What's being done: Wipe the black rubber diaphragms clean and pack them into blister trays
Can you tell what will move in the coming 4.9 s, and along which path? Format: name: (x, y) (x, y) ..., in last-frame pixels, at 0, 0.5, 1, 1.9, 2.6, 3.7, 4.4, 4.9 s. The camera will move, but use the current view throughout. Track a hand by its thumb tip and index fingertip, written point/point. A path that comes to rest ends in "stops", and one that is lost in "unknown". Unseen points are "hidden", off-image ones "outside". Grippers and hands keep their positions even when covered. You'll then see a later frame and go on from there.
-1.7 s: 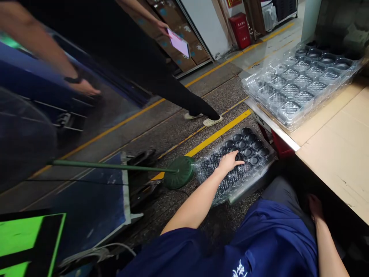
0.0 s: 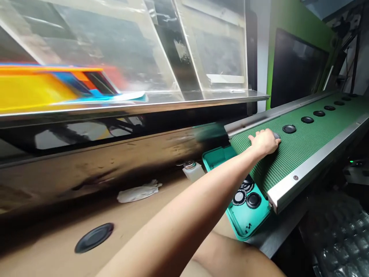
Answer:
black rubber diaphragm: (276, 136) (122, 244) (108, 262) (129, 248) (123, 252) (126, 251) (107, 258) (105, 263)
cream half-round sponge: hidden (167, 226) (134, 242) (152, 224) (144, 237) (164, 213) (166, 218) (186, 232)
small white cloth: hidden (208, 208) (208, 208) (208, 208) (208, 208) (208, 208) (208, 208) (198, 197)
left hand: (282, 138)/(274, 133) (129, 232)/(132, 224) (100, 248)/(128, 234) (120, 241)/(141, 225) (112, 242)/(132, 226) (105, 247)/(131, 230) (87, 259)/(123, 235) (72, 252)/(122, 240)

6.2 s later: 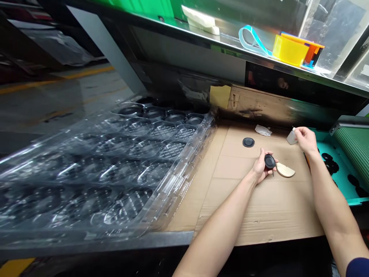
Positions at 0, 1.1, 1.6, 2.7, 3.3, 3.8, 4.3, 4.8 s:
black rubber diaphragm: (269, 162) (274, 170) (275, 171) (274, 171) (274, 170) (265, 163) (264, 161) (267, 155)
small white cloth: (295, 130) (278, 164) (278, 165) (276, 165) (276, 164) (286, 161) (285, 160) (293, 156)
left hand: (263, 147)/(273, 153) (274, 155)/(277, 174) (275, 155)/(278, 175) (273, 156)/(278, 175) (273, 155)/(277, 175) (262, 157)/(273, 159) (262, 155)/(273, 157) (273, 154)/(266, 146)
right hand: (295, 130)/(294, 132) (277, 164)/(275, 165) (277, 165)/(276, 167) (275, 163)/(274, 166) (275, 163)/(274, 166) (282, 157)/(280, 159) (282, 157)/(280, 158) (290, 153)/(288, 154)

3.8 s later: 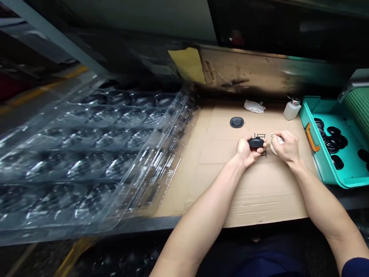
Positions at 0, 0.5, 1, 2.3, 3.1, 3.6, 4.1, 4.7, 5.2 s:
black rubber diaphragm: (256, 143) (256, 141) (257, 134) (236, 130) (236, 123) stops
black rubber diaphragm: hidden hidden hidden hidden outside outside (297, 117) (264, 134) (262, 138)
cream half-round sponge: (273, 148) (273, 148) (273, 148) (279, 148) (282, 149) (289, 150) (296, 151) (269, 139) (267, 134)
small white cloth: (279, 139) (278, 139) (289, 134) (296, 141) stops
left hand: (252, 137)/(264, 138) (251, 135)/(265, 136) (261, 133)/(254, 124) (241, 128)/(233, 127) (253, 115)/(242, 114) outside (307, 103)/(302, 107) (262, 131)/(272, 131) (260, 130)/(268, 128)
right hand: (274, 136)/(272, 138) (273, 135)/(272, 137) (285, 130)/(283, 131) (269, 150)/(269, 143) (265, 151)/(266, 146) unknown

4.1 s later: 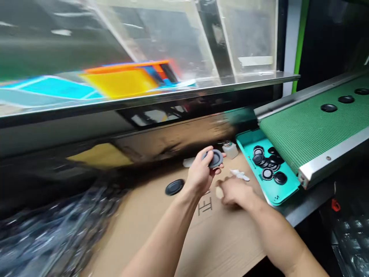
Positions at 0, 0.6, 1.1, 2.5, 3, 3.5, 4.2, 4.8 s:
black rubber diaphragm: (214, 158) (204, 183) (202, 188) (203, 186) (205, 186) (207, 185) (206, 186) (197, 186)
cream half-round sponge: (220, 192) (187, 195) (186, 190) (189, 196) (189, 195) (192, 184) (190, 189) (200, 182)
left hand: (210, 147)/(214, 149) (197, 182)/(208, 176) (194, 182)/(201, 177) (193, 182)/(202, 175) (197, 182)/(205, 178) (197, 181)/(205, 176) (196, 180)/(203, 177) (182, 185)/(193, 180)
right hand: (224, 196)/(219, 188) (202, 194)/(203, 180) (203, 192)/(203, 178) (203, 190)/(203, 183) (204, 187)/(205, 181) (204, 182)/(209, 172) (204, 182)/(212, 170) (208, 180)/(215, 171)

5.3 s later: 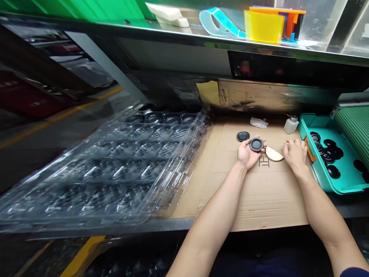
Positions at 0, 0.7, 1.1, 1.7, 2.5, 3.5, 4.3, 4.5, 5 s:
black rubber diaphragm: (256, 145) (264, 145) (264, 147) (262, 147) (264, 147) (262, 154) (267, 160) stops
small white cloth: (288, 145) (261, 149) (264, 152) (283, 145) (288, 146) (269, 150) stops
left hand: (250, 139)/(259, 135) (260, 143)/(267, 139) (261, 143)/(268, 141) (257, 138)/(265, 140) (271, 150)/(260, 131) (257, 139)/(268, 154) (266, 143)/(270, 164) stops
right hand: (287, 146)/(287, 145) (264, 154)/(261, 149) (266, 153)/(264, 151) (284, 147)/(283, 147) (287, 147)/(288, 145) (268, 151)/(267, 151) (269, 154)/(267, 155) (270, 155)/(269, 158) (270, 155)/(270, 159)

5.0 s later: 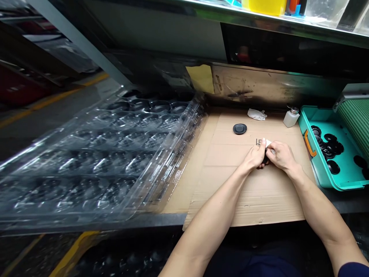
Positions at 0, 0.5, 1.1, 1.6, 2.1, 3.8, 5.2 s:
black rubber diaphragm: (266, 156) (261, 153) (255, 146) (260, 139) (258, 138) (235, 156) (235, 156)
black rubber diaphragm: hidden hidden hidden hidden hidden outside (262, 145)
cream half-round sponge: hidden hidden (270, 148) (272, 145) (272, 145) (274, 149) (269, 136)
small white cloth: (268, 144) (268, 146) (283, 148) (294, 149) stops
left hand: (265, 138)/(269, 161) (255, 134)/(267, 153) (247, 132)/(263, 141) (272, 146)/(249, 122) (264, 139)/(258, 133) (336, 119)/(324, 108) (258, 136)/(267, 137)
right hand: (268, 151)/(268, 155) (273, 150)/(271, 153) (275, 146)/(278, 137) (270, 149)/(271, 142) (270, 149)/(271, 142) (271, 150)/(271, 147) (264, 144)/(262, 138)

